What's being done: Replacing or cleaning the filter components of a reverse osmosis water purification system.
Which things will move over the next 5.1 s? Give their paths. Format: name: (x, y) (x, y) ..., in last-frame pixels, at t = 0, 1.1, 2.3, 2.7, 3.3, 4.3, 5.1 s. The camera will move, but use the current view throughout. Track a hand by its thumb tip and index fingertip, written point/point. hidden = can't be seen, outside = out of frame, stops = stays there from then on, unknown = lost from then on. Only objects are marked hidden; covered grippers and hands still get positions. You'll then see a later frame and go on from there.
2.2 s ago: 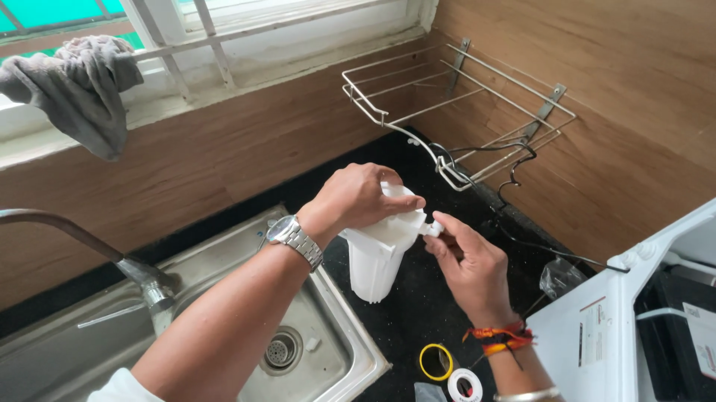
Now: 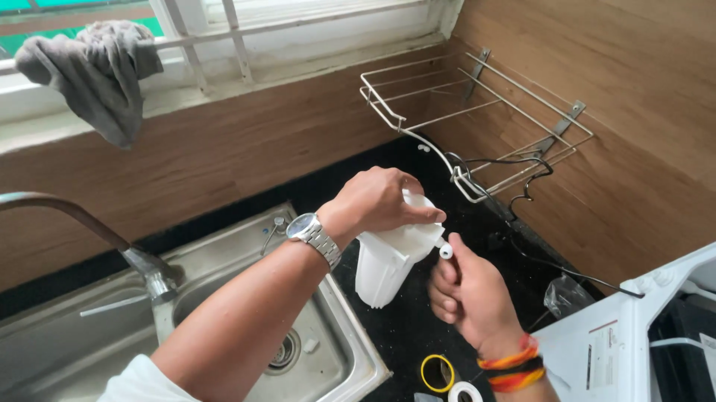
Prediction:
right hand: (457, 237)/(453, 274) (452, 234)/(447, 259) (438, 245)/(450, 251) (441, 244)/(451, 248) (459, 233)/(448, 261) (448, 241)/(438, 261) (427, 266)/(444, 242)

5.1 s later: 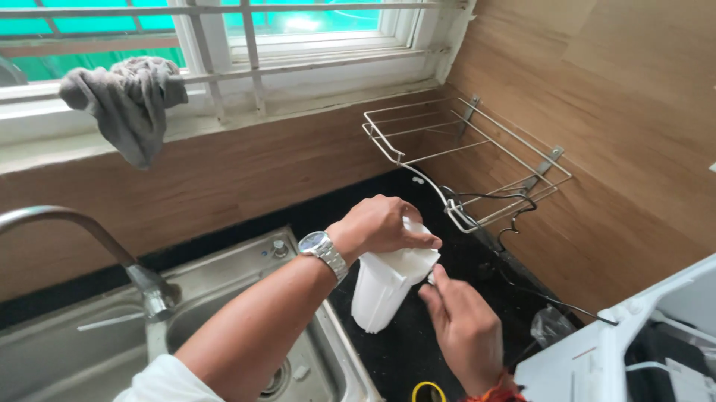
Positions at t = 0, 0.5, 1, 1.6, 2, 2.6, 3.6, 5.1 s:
small white elbow connector: (432, 277) (435, 268) (438, 270) (443, 267) (444, 265) (444, 271) (444, 273) (457, 282)
left hand: (436, 250)/(416, 226) (437, 248)/(413, 221) (438, 253)/(415, 227) (438, 255)/(413, 227) (437, 253)/(413, 225) (440, 256)/(417, 227) (440, 255)/(415, 226) (452, 261)/(428, 236)
right hand: (420, 289)/(436, 267) (452, 276)/(449, 277) (445, 266)/(441, 274) (447, 267)/(459, 251) (448, 269)/(444, 267) (455, 260)/(453, 260) (434, 282)/(458, 258) (455, 285)/(461, 263)

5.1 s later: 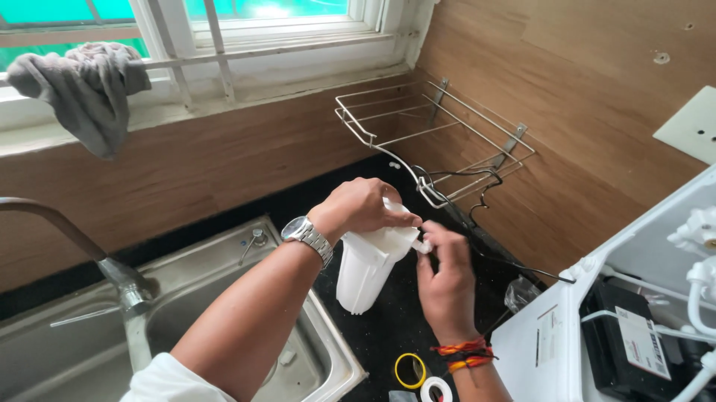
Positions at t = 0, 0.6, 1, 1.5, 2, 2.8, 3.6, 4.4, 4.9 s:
small white elbow connector: (422, 246) (428, 241) (434, 295) (393, 387) (364, 356) outside (345, 394) (361, 381) (366, 374)
white thread seal tape roll: (436, 391) (436, 391) (436, 391) (436, 391) (437, 395) (401, 391) (401, 378) (375, 359) (365, 361)
left hand: (417, 227)/(395, 208) (415, 226)/(393, 204) (413, 202)/(390, 196) (387, 393)/(385, 368) (363, 348)/(369, 355) outside/(394, 384) (363, 393)/(363, 383) (359, 386)/(367, 372) (361, 379)/(369, 367)
right hand: (420, 249)/(424, 228) (423, 253)/(429, 243) (438, 301)/(441, 292) outside/(398, 390) outside/(439, 393) outside/(402, 393) (404, 384)/(407, 376) (381, 360)/(371, 372) (370, 370)/(361, 372)

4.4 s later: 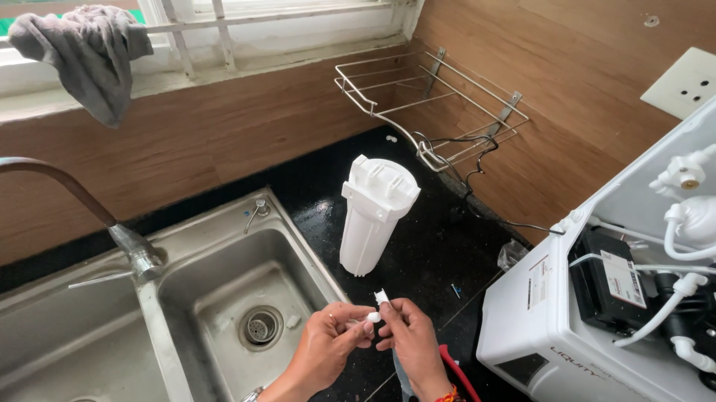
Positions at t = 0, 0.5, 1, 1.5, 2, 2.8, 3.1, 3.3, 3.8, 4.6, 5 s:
small white elbow connector: (369, 319) (374, 312) (377, 311) (379, 302) (391, 294) (399, 302) (398, 295) (397, 306) (391, 311) (385, 296) (399, 310)
white thread seal tape roll: (381, 299) (370, 299) (380, 296) (388, 307) (393, 263) (418, 296) (408, 315) (417, 294) (409, 299) (388, 322) (404, 287)
left hand: (367, 323)/(374, 313) (369, 315)/(376, 307) (374, 315)/(379, 295) (380, 306)/(381, 297) (388, 297)/(390, 290) (401, 303)/(400, 299) (396, 296)/(395, 293) (401, 307)/(399, 304) (391, 312)/(391, 308) (383, 298)/(381, 294) (393, 314)/(392, 309)
right hand: (386, 303)/(377, 314) (377, 309)/(368, 313) (389, 301)/(376, 307) (394, 315)/(379, 315) (407, 270)/(385, 275) (411, 320)/(398, 310) (410, 327)/(400, 324) (408, 314)/(394, 304) (404, 312)/(391, 302) (395, 332)/(382, 320) (419, 300)/(402, 284)

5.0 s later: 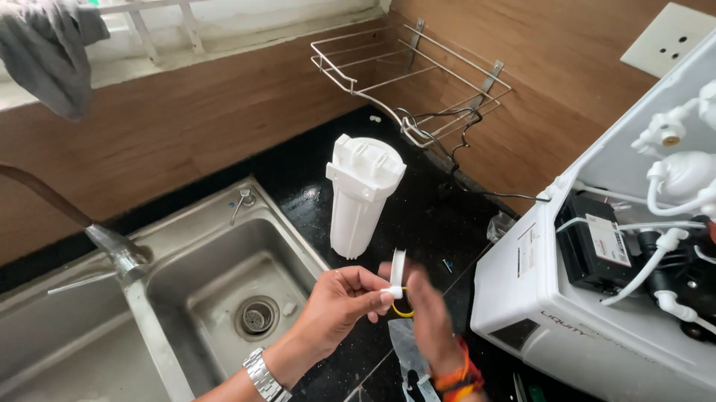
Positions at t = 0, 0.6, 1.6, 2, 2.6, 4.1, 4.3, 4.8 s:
white thread seal tape roll: (397, 269) (389, 298) (399, 291) (392, 273) (395, 278) (392, 278) (402, 313) (398, 303)
right hand: (413, 281)/(395, 266) (400, 305)/(380, 294) (407, 304)/(385, 291) (407, 280)/(381, 275) (407, 290)/(385, 286) (406, 292)/(384, 291) (394, 320)/(383, 315) (421, 305)/(388, 294)

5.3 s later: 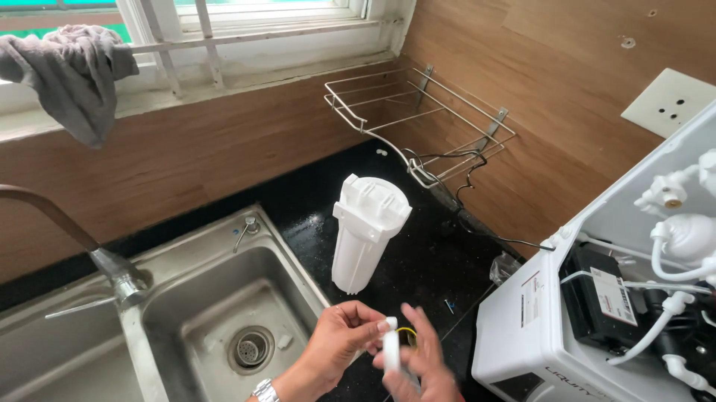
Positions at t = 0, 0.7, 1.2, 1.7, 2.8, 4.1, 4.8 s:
small white elbow connector: (388, 324) (386, 332) (360, 346) (363, 324) (415, 207) (419, 214) (414, 213)
white thread seal tape roll: (392, 353) (403, 325) hidden hidden hidden hidden hidden
left hand: (384, 323)/(381, 322) (389, 339)/(391, 325) (360, 355)/(361, 356) (377, 330)/(364, 325) (412, 191)/(403, 183) stops
right hand: (391, 358)/(385, 347) (396, 341)/(400, 325) unknown

